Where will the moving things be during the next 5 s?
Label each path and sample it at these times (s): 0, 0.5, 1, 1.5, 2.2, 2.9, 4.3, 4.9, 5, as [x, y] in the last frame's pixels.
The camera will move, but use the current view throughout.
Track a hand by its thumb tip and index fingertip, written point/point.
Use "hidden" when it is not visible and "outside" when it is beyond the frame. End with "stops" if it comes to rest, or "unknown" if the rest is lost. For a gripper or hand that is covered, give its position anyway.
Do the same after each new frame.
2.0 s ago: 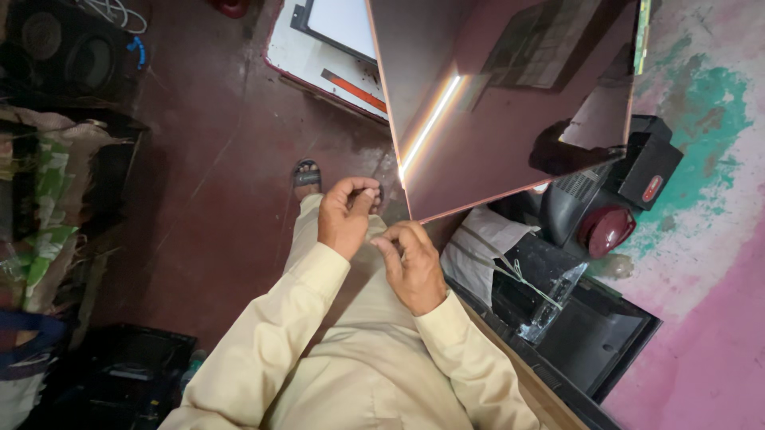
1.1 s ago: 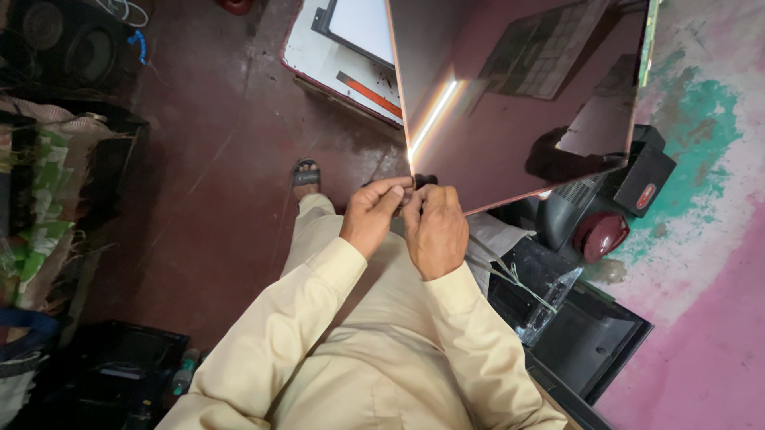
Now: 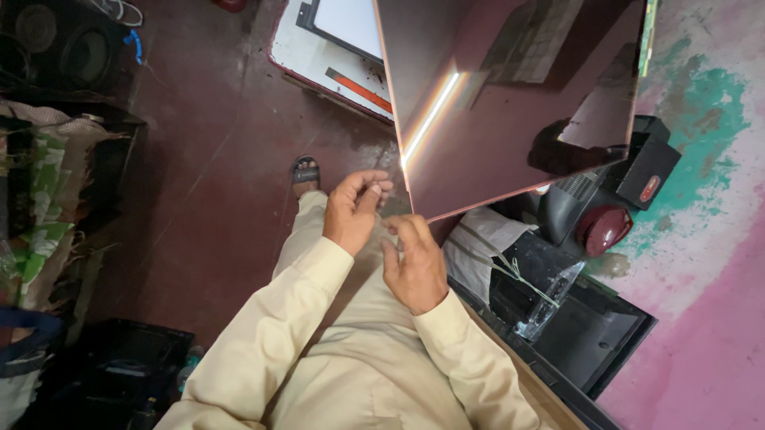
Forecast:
left hand: [379, 182]/[388, 171] [397, 173]/[412, 172] [399, 183]/[415, 173] [396, 208]/[410, 194] [400, 209]/[399, 203] [396, 218]/[408, 195] [403, 231]/[408, 207] [403, 233]/[402, 223] [403, 235]/[402, 225]
right hand: [383, 242]/[387, 225] [405, 194]/[415, 190] [409, 203]/[419, 200] [411, 203]/[421, 202] [406, 219]/[415, 195] [412, 219]/[417, 213] [410, 233]/[417, 225] [409, 234]/[416, 211] [409, 235]/[412, 212]

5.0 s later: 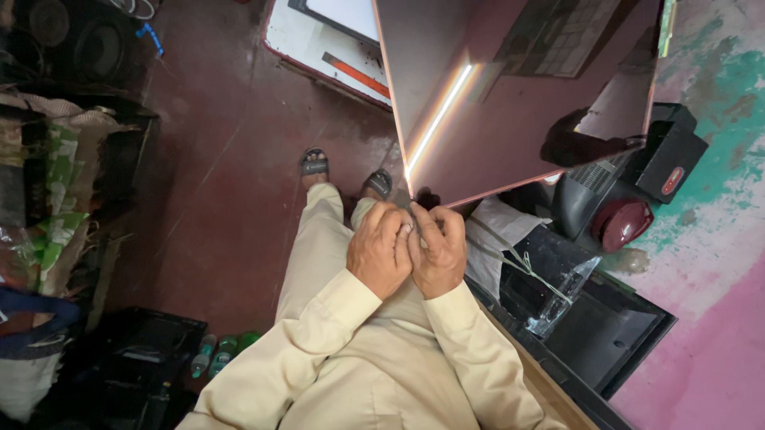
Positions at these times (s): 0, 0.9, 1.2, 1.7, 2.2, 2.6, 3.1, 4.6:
left hand: [406, 229]/[405, 219] [406, 229]/[410, 211] [408, 227]/[407, 220] [396, 236]/[404, 209] [410, 237]/[415, 216] [407, 232]/[408, 220] [411, 238]/[409, 227] [404, 246]/[403, 237]
right hand: [412, 228]/[415, 205] [421, 234]/[428, 216] [413, 231]/[420, 209] [415, 230]/[419, 219] [417, 239]/[422, 230] [420, 236]/[426, 218] [416, 235]/[417, 219] [419, 248]/[417, 231]

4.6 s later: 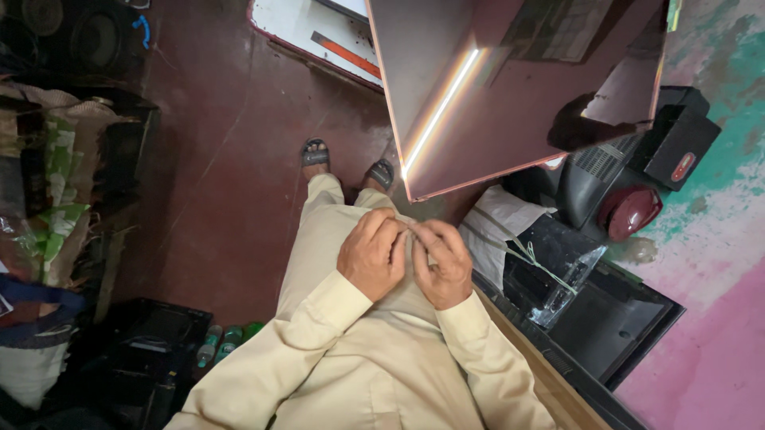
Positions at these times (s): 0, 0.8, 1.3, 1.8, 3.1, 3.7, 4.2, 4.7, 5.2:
left hand: [401, 237]/[401, 228] [395, 235]/[389, 228] [350, 196]/[354, 176] [381, 191]/[382, 178] [388, 205]/[392, 205] [408, 215]/[409, 217] [399, 213]/[401, 212] [356, 186]/[353, 196] [398, 201]/[409, 187]
right hand: [418, 239]/[415, 221] [419, 240]/[413, 229] [430, 212]/[435, 202] [419, 208]/[427, 204] [419, 228]/[422, 227] [413, 231]/[415, 229] [429, 225]/[430, 226] [433, 215]/[437, 228] [425, 194]/[434, 191]

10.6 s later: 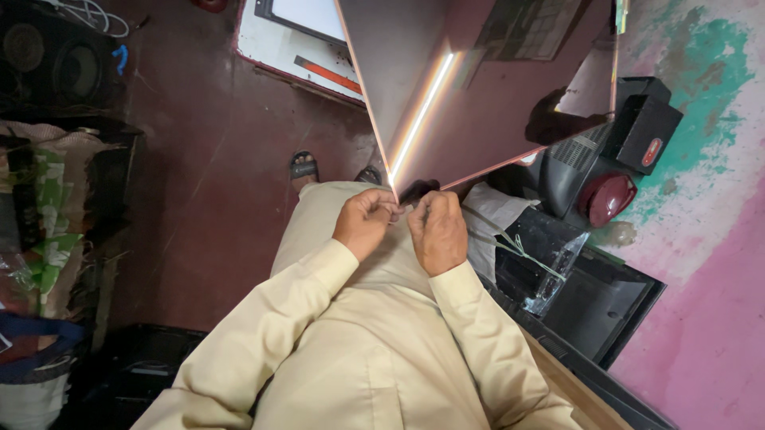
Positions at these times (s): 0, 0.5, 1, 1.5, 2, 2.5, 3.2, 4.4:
left hand: [391, 205]/[405, 196] [409, 210]/[419, 193] [409, 202]/[413, 199] [383, 199]/[396, 189] [391, 219]/[402, 188] [390, 242]/[386, 234] [397, 206]/[394, 201] [403, 190]/[414, 191]
right hand: [415, 208]/[426, 200] [420, 206]/[426, 201] [426, 215]/[431, 199] [418, 198]/[421, 195] [439, 208]/[439, 209] [437, 214]/[441, 224] [435, 222]/[429, 215] [419, 199]/[424, 191]

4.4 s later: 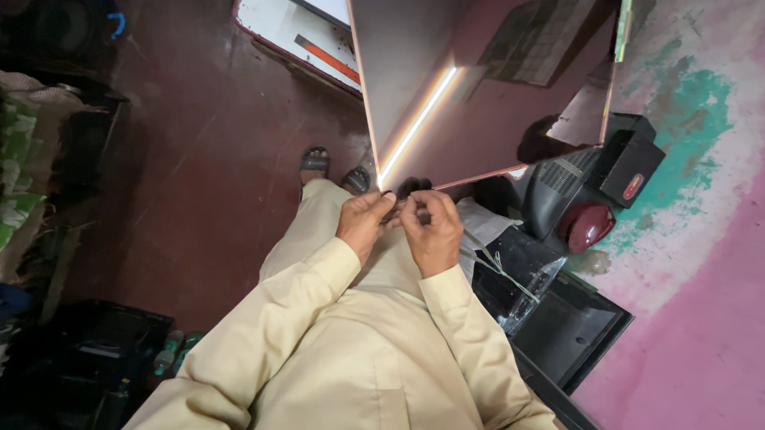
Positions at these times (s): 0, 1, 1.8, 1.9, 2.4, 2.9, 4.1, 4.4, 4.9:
left hand: [394, 190]/[405, 193] [390, 187]/[404, 194] [389, 181]/[409, 190] [390, 181]/[409, 189] [387, 176]/[407, 191] [389, 177]/[410, 192] [384, 174]/[403, 190] stops

